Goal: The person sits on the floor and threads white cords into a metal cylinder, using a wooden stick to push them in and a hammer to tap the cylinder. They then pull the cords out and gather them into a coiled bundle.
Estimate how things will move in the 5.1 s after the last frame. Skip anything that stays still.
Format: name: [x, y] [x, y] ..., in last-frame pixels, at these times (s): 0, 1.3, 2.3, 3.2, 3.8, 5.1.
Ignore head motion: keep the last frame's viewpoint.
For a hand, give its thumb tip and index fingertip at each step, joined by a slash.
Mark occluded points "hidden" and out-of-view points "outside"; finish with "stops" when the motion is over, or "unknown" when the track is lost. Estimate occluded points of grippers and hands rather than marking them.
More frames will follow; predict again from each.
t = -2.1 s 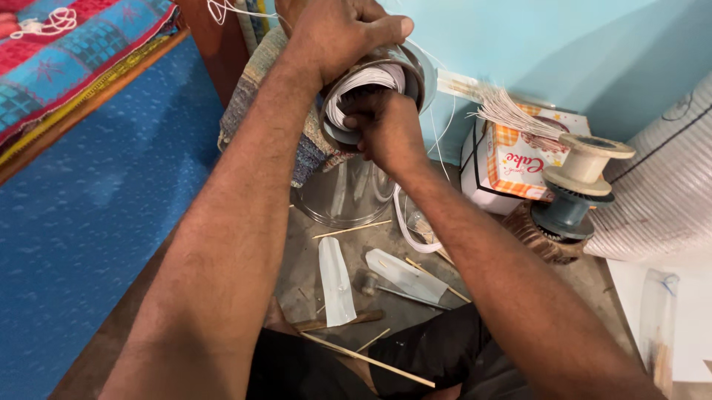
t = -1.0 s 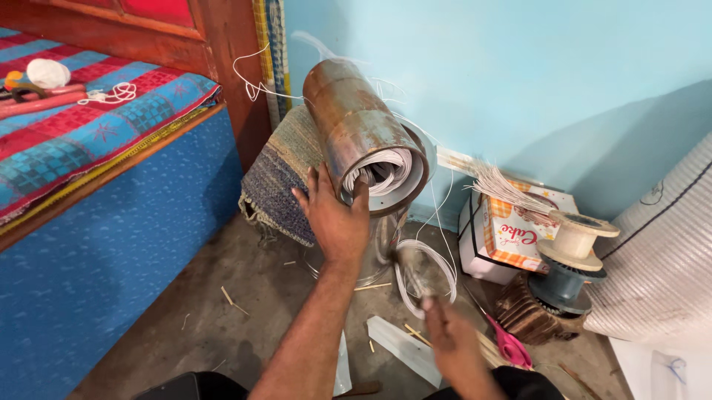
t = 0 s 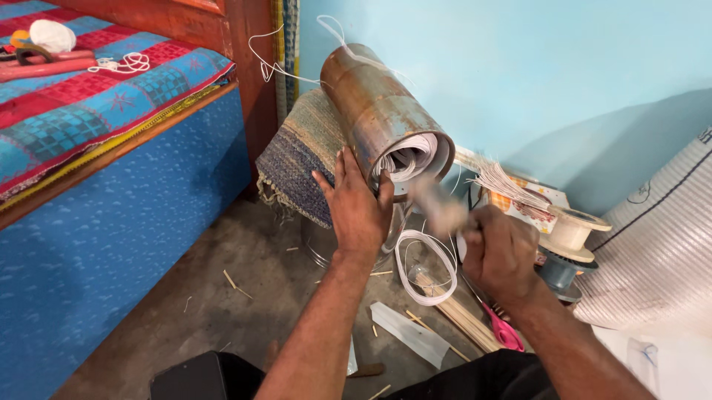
rusty metal cylinder with white windings: [380, 111] [381, 113] [379, 115] [381, 115] [379, 113] [364, 102]
small metal-handled hammer: [456, 220] [428, 190] [381, 195] [394, 197] [486, 183] [460, 79]
woven cloth mat: [300, 153] [300, 153] [300, 153] [300, 153] [300, 153] [355, 146]
left hand: [386, 178]/[343, 149] [388, 179]/[345, 149] [356, 183]/[343, 129] [324, 168]/[322, 147] [367, 157]/[339, 115] [373, 173]/[353, 158]
right hand: [463, 219]/[471, 217] [439, 213]/[453, 219] [379, 194]/[365, 220] [389, 230]/[390, 244] [450, 205]/[448, 213] [434, 62]/[425, 75]

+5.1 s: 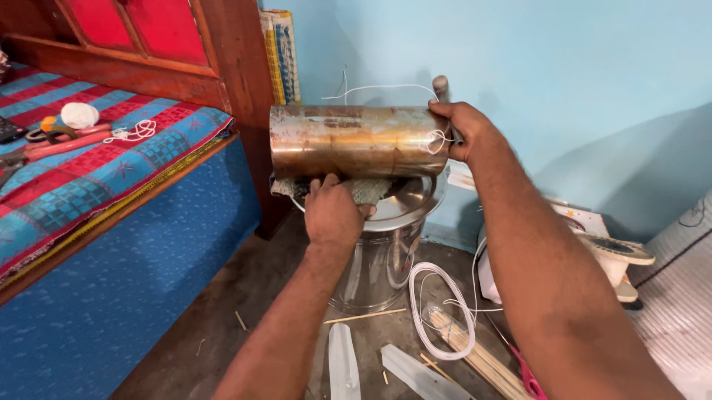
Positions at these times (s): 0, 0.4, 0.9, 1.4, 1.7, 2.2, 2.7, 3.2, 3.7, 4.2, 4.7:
rusty metal cylinder with white windings: [358, 141] [361, 143] [378, 147] [364, 141] [368, 142] [383, 150] [384, 158] [384, 158] [384, 145] [387, 146] [387, 152]
small metal-handled hammer: [449, 111] [460, 120] [461, 193] [478, 189] [502, 158] [475, 178] outside outside stops
woven cloth mat: [345, 189] [341, 188] [333, 186] [333, 195] [324, 177] stops
left hand: [371, 211]/[350, 198] [363, 198]/[353, 185] [338, 211]/[346, 206] [309, 187]/[318, 180] [390, 195]/[338, 148] [375, 203]/[350, 150] [352, 320]/[366, 323] [351, 301]/[359, 295] [369, 237]/[368, 224] [353, 246]/[357, 234] [365, 240]/[360, 224]
right hand: [424, 96]/[417, 108] [435, 103]/[424, 109] [440, 174]/[443, 175] [443, 197]/[441, 196] [449, 189]/[463, 178] [435, 204]/[438, 204] outside outside [397, 219]/[400, 199] [393, 216]/[399, 215] [392, 381]/[390, 364]

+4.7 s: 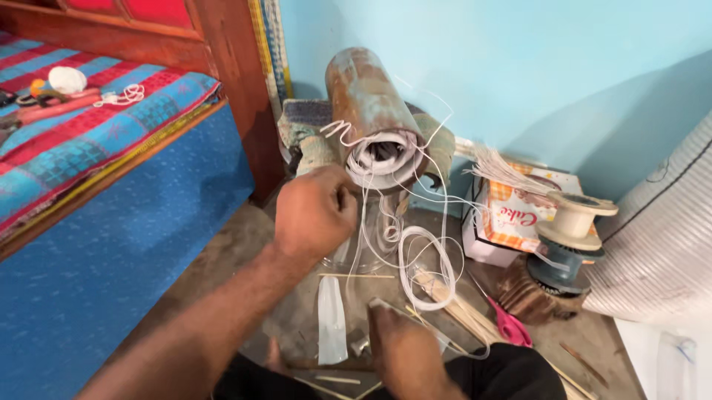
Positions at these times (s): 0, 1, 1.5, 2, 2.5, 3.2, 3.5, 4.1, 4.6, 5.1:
rusty metal cylinder with white windings: [372, 109] [367, 107] [367, 107] [369, 107] [365, 106] [358, 103] [358, 110] [358, 110] [360, 116] [359, 117]
small metal-handled hammer: [365, 349] [414, 188] [391, 179] [397, 163] [400, 172] [448, 206] [419, 205] [388, 188] [393, 339] [381, 367]
left hand: [352, 195]/[347, 181] [369, 157]/[340, 139] [365, 161]/[338, 139] [371, 157]/[340, 141] [374, 164]/[335, 137] [395, 145]/[417, 118] [358, 167]/[383, 117] [365, 170]/[387, 116] [351, 166]/[385, 114] [342, 172]/[375, 119]
right hand: [379, 326]/[378, 312] [431, 217]/[437, 225] [425, 210]/[442, 219] [427, 187]/[445, 191] [432, 196]/[450, 206] [430, 259]/[415, 256] [403, 243]/[403, 250] [390, 212]/[395, 230] [399, 361]/[406, 361] [401, 323]/[399, 311]

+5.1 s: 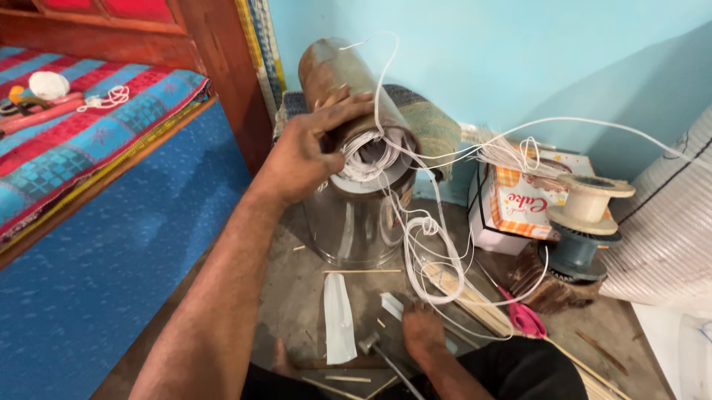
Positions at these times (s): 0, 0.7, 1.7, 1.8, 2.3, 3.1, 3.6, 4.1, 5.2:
rusty metal cylinder with white windings: [354, 106] [354, 111] [376, 128] [376, 128] [342, 120] [332, 115] [335, 114] [339, 113] [356, 97]
translucent white plastic strip: [409, 319] [393, 313] [412, 265] [403, 242] [384, 229] [360, 207] [340, 177] [346, 159] hidden
left hand: [338, 167]/[371, 107] [331, 169]/[342, 106] [407, 83]/[396, 81] [420, 87]/[412, 94] [316, 79]/[344, 98] [323, 77]/[351, 98] [326, 78]/[352, 97] [327, 79]/[351, 98] [383, 139]/[396, 108]
right hand: [410, 319]/[408, 306] [378, 342]/[380, 311] [400, 272]/[380, 226] [395, 250]/[381, 199] [372, 232]/[356, 181] [347, 190]/[337, 177] [317, 183]/[345, 148] [341, 189]/[334, 165] [338, 340]/[347, 302]

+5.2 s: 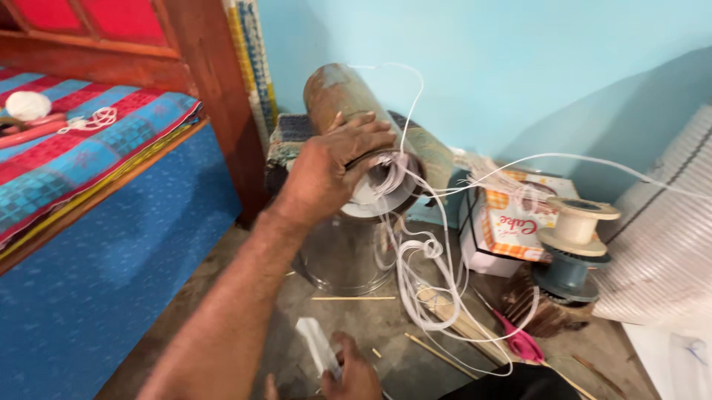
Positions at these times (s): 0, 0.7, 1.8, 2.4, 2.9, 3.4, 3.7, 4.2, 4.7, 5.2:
rusty metal cylinder with white windings: [354, 124] [377, 129] [381, 140] [379, 143] [377, 139] [373, 133] [372, 134] [371, 129] [353, 130] [350, 128]
translucent white plastic strip: [319, 348] [306, 391] [411, 193] [401, 177] [398, 164] [415, 208] [394, 186] [388, 177] [368, 175] [368, 175]
left hand: [379, 165]/[393, 135] [389, 188]/[405, 159] [437, 133]/[422, 134] [443, 128]/[426, 133] [441, 130]/[425, 131] [430, 130]/[418, 134] [427, 131]/[415, 133] [419, 130]/[414, 130] [314, 98]/[312, 91] [307, 102]/[319, 110]
right hand: [329, 374]/[338, 332] outside/[343, 356] [431, 222]/[397, 170] [423, 206]/[408, 194] [397, 196]/[394, 188] [421, 260]/[433, 228] [404, 210]/[403, 197] [397, 202]/[387, 180] [389, 179]/[400, 127] [383, 177]/[376, 121]

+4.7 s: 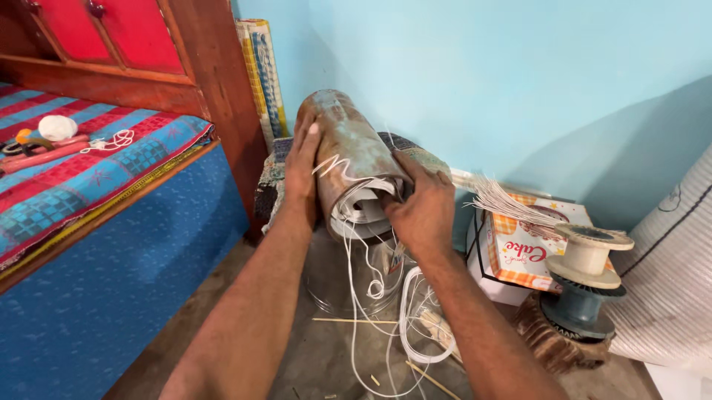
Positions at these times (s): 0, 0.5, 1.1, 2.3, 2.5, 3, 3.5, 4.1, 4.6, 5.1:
rusty metal cylinder with white windings: [350, 156] [347, 153] [359, 183] stops
coil of white wire: [428, 314] [428, 314] [428, 314] outside outside outside outside outside outside outside
left hand: [315, 123]/[316, 116] [310, 127]/[323, 133] [290, 159]/[295, 150] [385, 374]/[411, 395] [389, 395]/[361, 375] outside outside outside outside outside
right hand: [387, 203]/[398, 153] [380, 202]/[374, 147] outside outside outside outside outside outside outside outside

